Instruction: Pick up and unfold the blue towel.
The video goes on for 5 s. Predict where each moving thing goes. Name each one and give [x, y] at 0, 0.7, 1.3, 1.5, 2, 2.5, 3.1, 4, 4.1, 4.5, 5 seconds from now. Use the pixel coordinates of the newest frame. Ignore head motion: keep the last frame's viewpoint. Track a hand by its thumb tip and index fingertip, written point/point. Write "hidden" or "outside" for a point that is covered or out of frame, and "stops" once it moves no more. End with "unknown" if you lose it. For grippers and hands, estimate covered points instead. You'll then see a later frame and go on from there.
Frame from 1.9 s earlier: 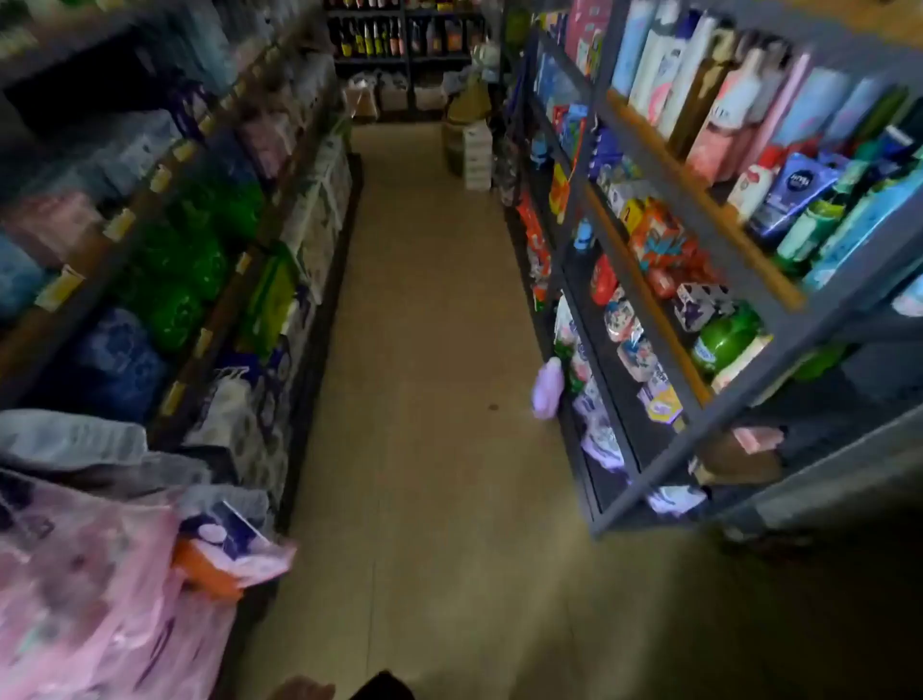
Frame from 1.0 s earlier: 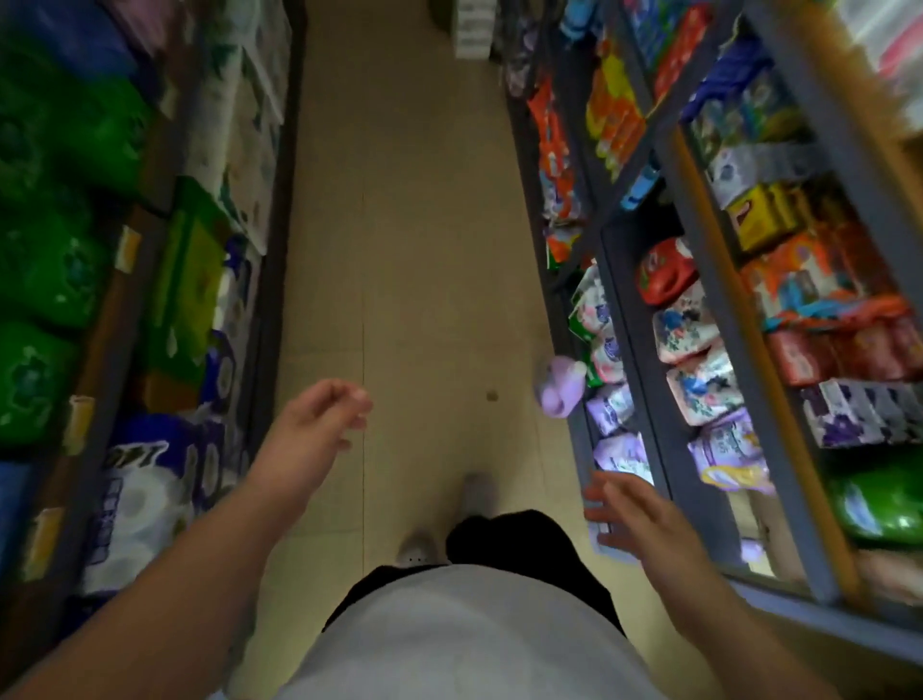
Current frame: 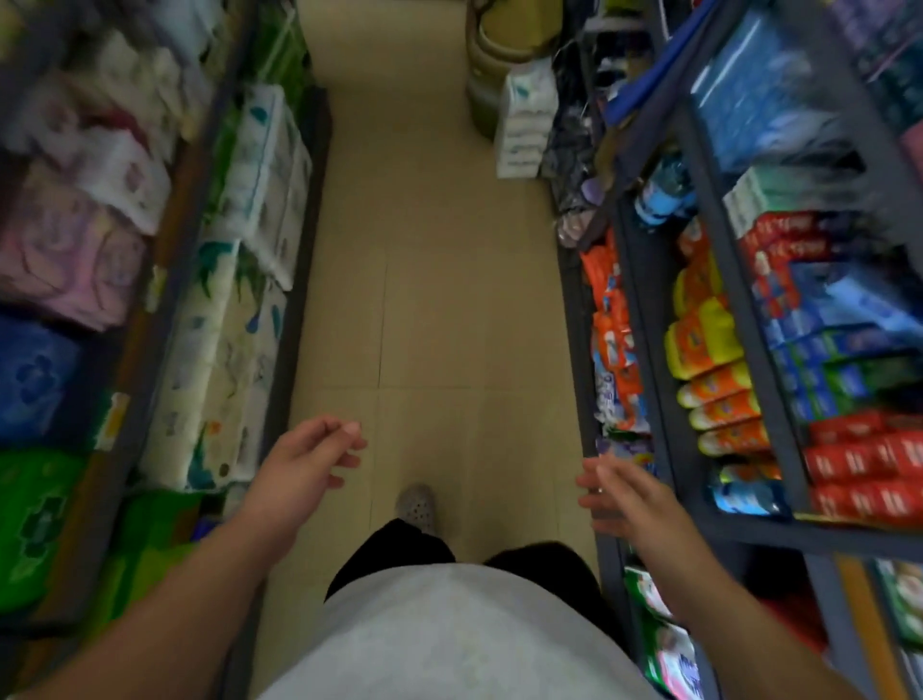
left hand: [350, 424]/[360, 433] [403, 102]/[404, 117] outside outside outside outside outside outside outside outside outside
right hand: [598, 471]/[581, 469] [563, 78]/[551, 82] outside outside outside outside outside outside outside outside outside

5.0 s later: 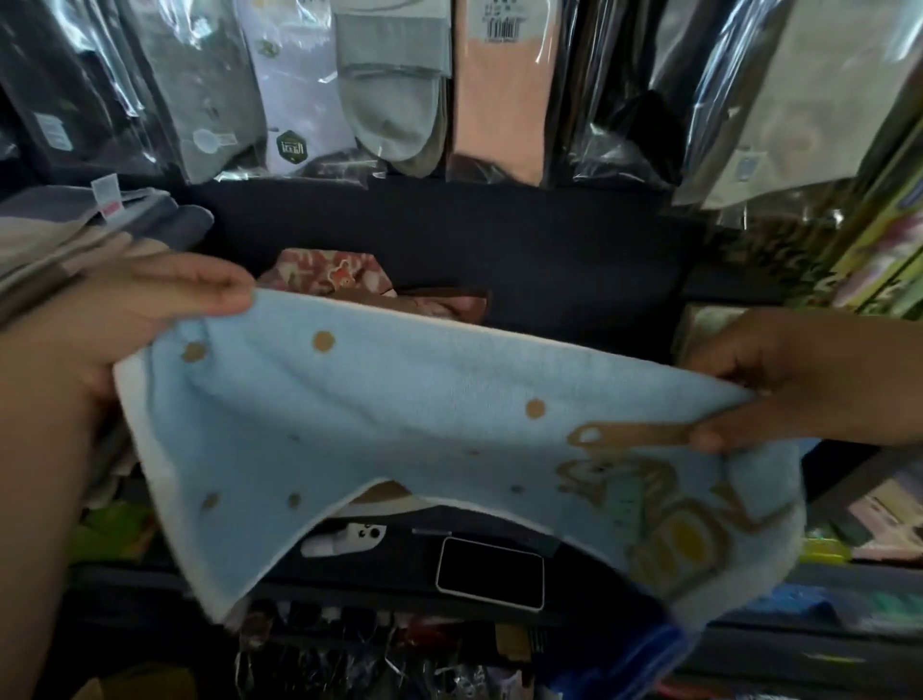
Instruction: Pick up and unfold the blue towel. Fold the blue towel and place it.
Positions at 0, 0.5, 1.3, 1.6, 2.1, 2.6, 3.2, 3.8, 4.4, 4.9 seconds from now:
blue and brown dotted towel: [447, 419] [442, 411] [436, 427] [431, 429] [516, 430] [555, 458] [552, 448] [533, 464] [531, 459] [550, 382]
left hand: [247, 310]/[254, 308] [301, 330]/[273, 327] [245, 387]/[257, 378] [236, 383]/[257, 359] [538, 358]/[557, 334] [568, 410]/[576, 389] [530, 445]/[497, 379] [490, 414]/[467, 383] [463, 367]/[464, 342] [478, 289]/[484, 286]
right hand: [694, 442]/[673, 437] [625, 319]/[617, 298] [465, 452]/[512, 388] [422, 466]/[451, 388] [608, 386]/[582, 401] [607, 417]/[601, 426] [635, 429]/[648, 386] [597, 407]/[594, 377] [593, 379]/[597, 377] [645, 310]/[631, 306]

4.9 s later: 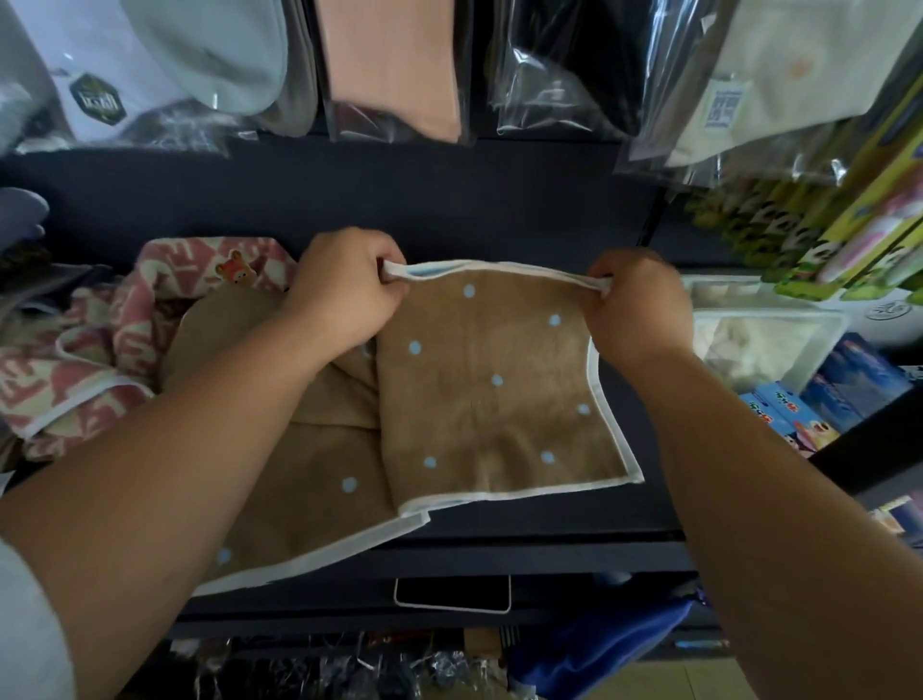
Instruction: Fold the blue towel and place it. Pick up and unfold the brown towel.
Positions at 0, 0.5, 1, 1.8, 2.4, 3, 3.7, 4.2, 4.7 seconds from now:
blue and brown dotted towel: [498, 382] [508, 449] [498, 465] [526, 466] [583, 417] [592, 434] stops
blue and brown dotted towel: [310, 433] [310, 433] [310, 433] [310, 433] [310, 433] [318, 410] [245, 439] [261, 500] hidden
left hand: [401, 278]/[408, 273] [413, 489]/[410, 493] [429, 461]/[414, 420] [437, 424]/[479, 357] [567, 387]/[562, 336] [366, 375]/[337, 313] [375, 548]/[354, 488] [155, 411]/[171, 424] outside
right hand: [603, 289]/[587, 284] [637, 487]/[612, 472] [539, 427]/[544, 407] [566, 440]/[552, 406] [545, 451]/[582, 386] [417, 410]/[436, 337] [468, 353]/[465, 348] [511, 304]/[502, 321] [616, 70]/[617, 175]

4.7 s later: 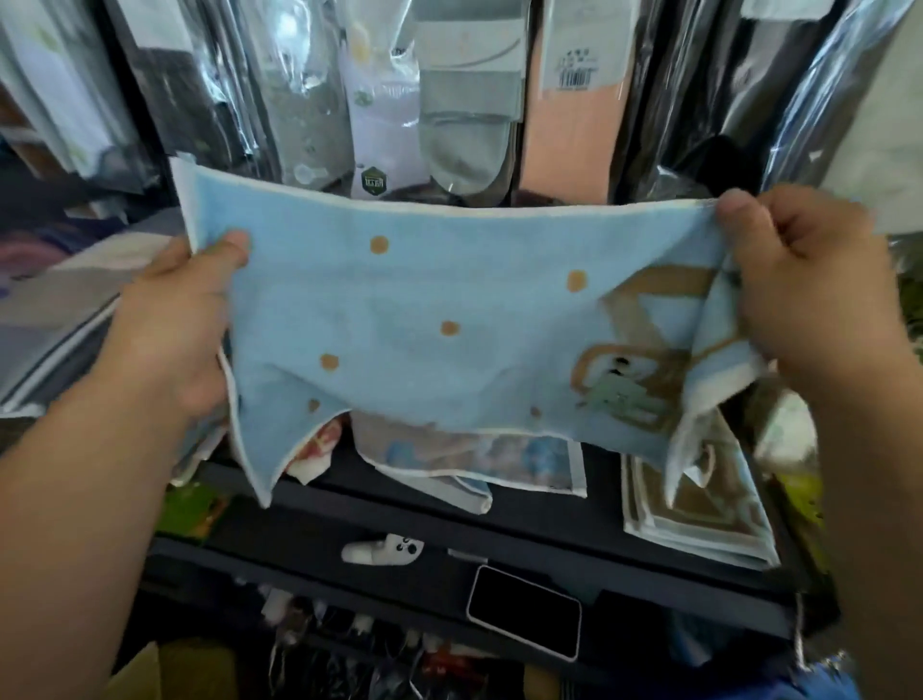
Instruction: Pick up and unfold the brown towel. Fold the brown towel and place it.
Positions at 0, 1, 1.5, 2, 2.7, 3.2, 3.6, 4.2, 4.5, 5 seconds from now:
blue and brown dotted towel: [461, 318] [486, 449] [480, 440] [504, 436] [594, 452] [584, 458] stops
left hand: [243, 239]/[259, 230] [341, 402]/[337, 387] [296, 364]/[308, 362] [427, 318]/[438, 298] [654, 450]/[688, 440] [561, 448]/[524, 388] [558, 445]/[524, 375] [530, 389]/[515, 340] [534, 389]/[517, 340] [522, 424]/[498, 383]
right hand: [732, 191]/[728, 255] [594, 430]/[621, 397] [663, 425]/[674, 381] [569, 434]/[580, 403] [669, 436]/[677, 430] [673, 449]/[671, 435] [600, 452]/[640, 406] [670, 427]/[680, 411] [689, 423]/[680, 416] [599, 460]/[605, 422]

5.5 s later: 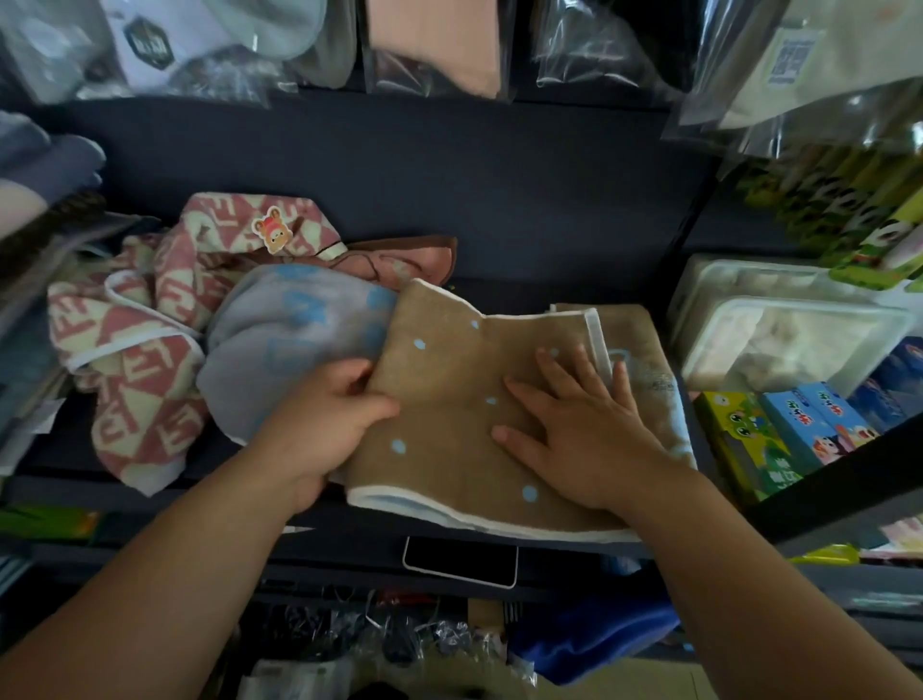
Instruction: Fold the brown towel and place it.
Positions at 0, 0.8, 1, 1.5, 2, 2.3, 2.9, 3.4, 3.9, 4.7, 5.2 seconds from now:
blue and brown dotted towel: [476, 419] [503, 433] [506, 429] [511, 444] [506, 451] [490, 451] [479, 379] [577, 358] [615, 399] [596, 403] [592, 410]
left hand: [396, 410]/[410, 389] [536, 438]/[544, 365] [569, 462]/[557, 427] [537, 468]/[505, 389] [514, 544]/[451, 432] [490, 550]/[438, 463] [366, 426]/[383, 395] [479, 222]/[478, 245] [650, 279]/[637, 295] [587, 293]/[557, 297] [591, 317]/[588, 281]
right hand: [494, 426]/[503, 369] [572, 347]/[544, 343] [549, 368]/[550, 336] [544, 387]/[549, 353] [493, 371]/[507, 309] [489, 376]/[512, 335] [552, 282]/[570, 288] [676, 399]/[679, 348] [616, 506]/[630, 457] [574, 425]/[611, 367] [560, 445]/[614, 374]

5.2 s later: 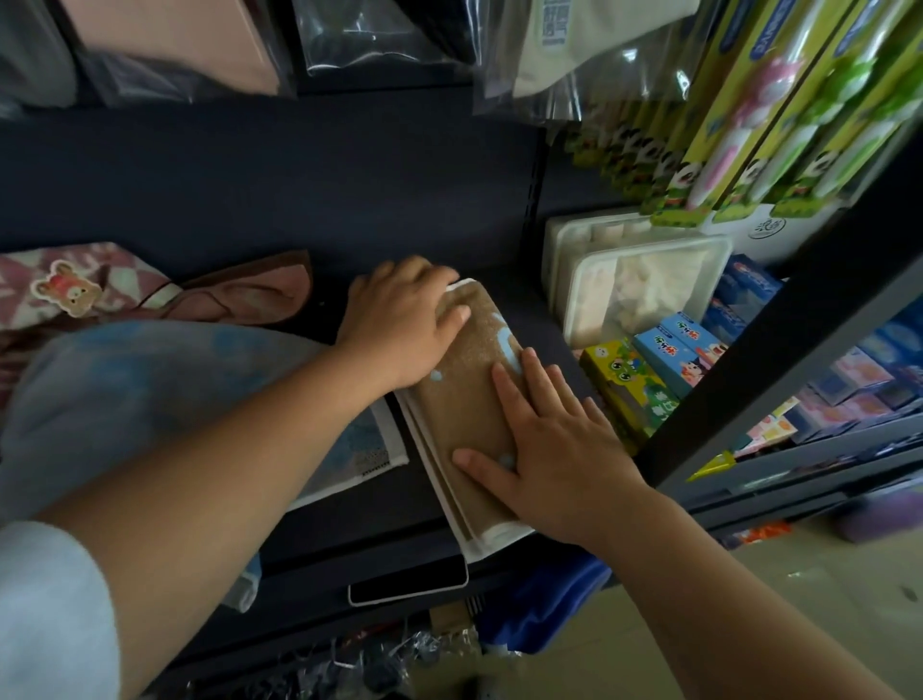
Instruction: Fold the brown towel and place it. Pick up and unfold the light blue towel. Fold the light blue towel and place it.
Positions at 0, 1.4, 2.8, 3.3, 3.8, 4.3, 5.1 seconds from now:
light blue and grey towel with bear patch: [173, 397] [174, 432] [145, 356] [71, 262] [313, 461] [304, 470] [297, 463]
left hand: [464, 305]/[454, 268] [147, 551]/[128, 453] [69, 407]/[18, 363] outside outside [99, 471]/[39, 439] outside
right hand: [458, 446]/[498, 356] [325, 448]/[306, 421] [332, 272]/[359, 256] [450, 57]/[424, 87] [448, 182]/[479, 195] [352, 412]/[382, 336] [213, 542]/[204, 434]

